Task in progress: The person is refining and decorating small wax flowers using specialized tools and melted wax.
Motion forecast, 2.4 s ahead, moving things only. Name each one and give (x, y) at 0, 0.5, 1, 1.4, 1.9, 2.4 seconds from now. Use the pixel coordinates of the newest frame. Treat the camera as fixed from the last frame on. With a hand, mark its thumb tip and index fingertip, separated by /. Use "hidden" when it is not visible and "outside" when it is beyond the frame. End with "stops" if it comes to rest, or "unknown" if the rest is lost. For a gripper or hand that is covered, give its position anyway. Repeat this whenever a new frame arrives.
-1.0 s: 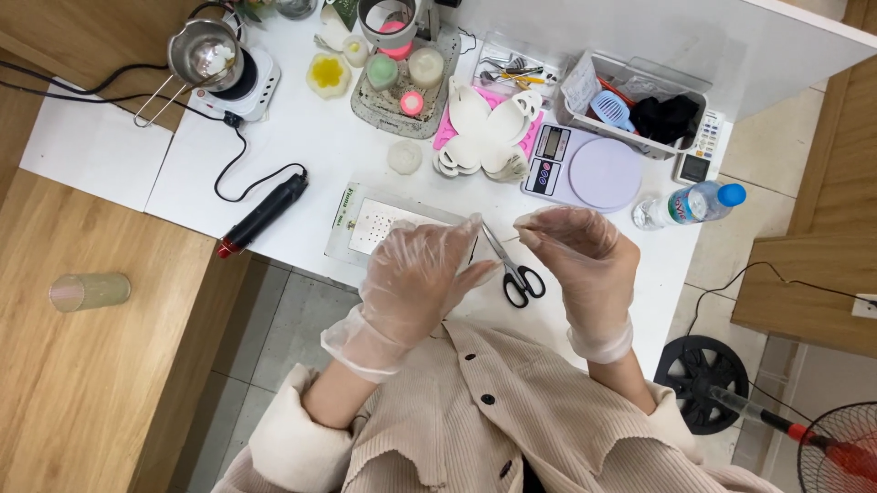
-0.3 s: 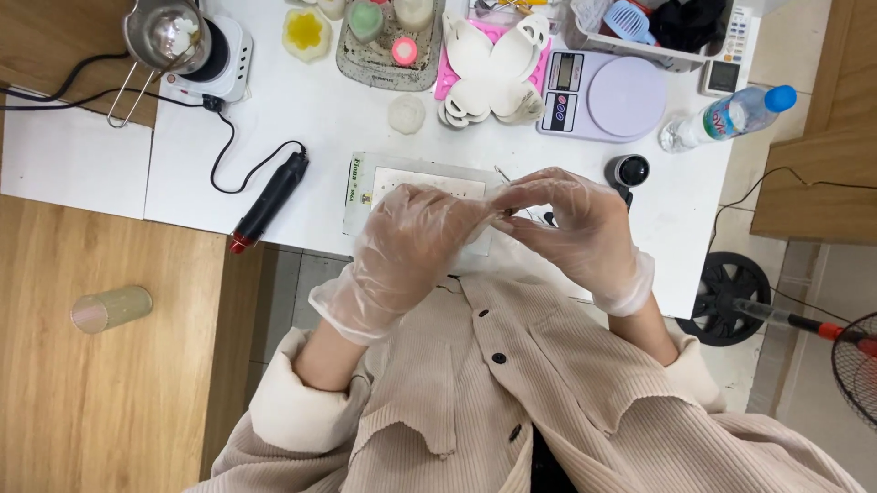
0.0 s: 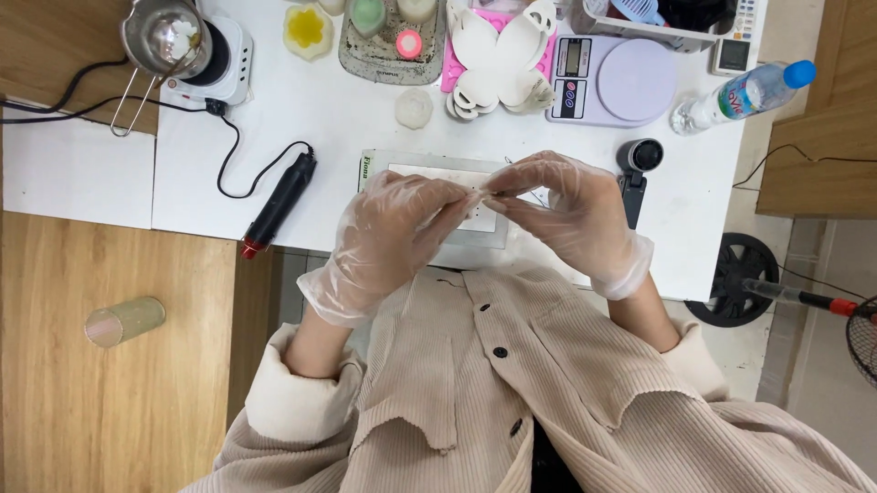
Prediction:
white wax flower: hidden (449, 200) (439, 197) (460, 157) (474, 156) (480, 157)
small candle wick with metal tab: (482, 196) (535, 164) (541, 160) (512, 182) (495, 176) hidden
left hand: (470, 207)/(464, 200) (462, 227)/(447, 169) (455, 213)/(443, 167) (424, 152)/(465, 126) (426, 150)/(482, 121) (439, 152)/(486, 121)
right hand: (498, 208)/(496, 184) (538, 175)/(538, 160) (543, 170)/(544, 154) (513, 197)/(522, 170) (499, 192)/(508, 162) (498, 191)/(511, 161)

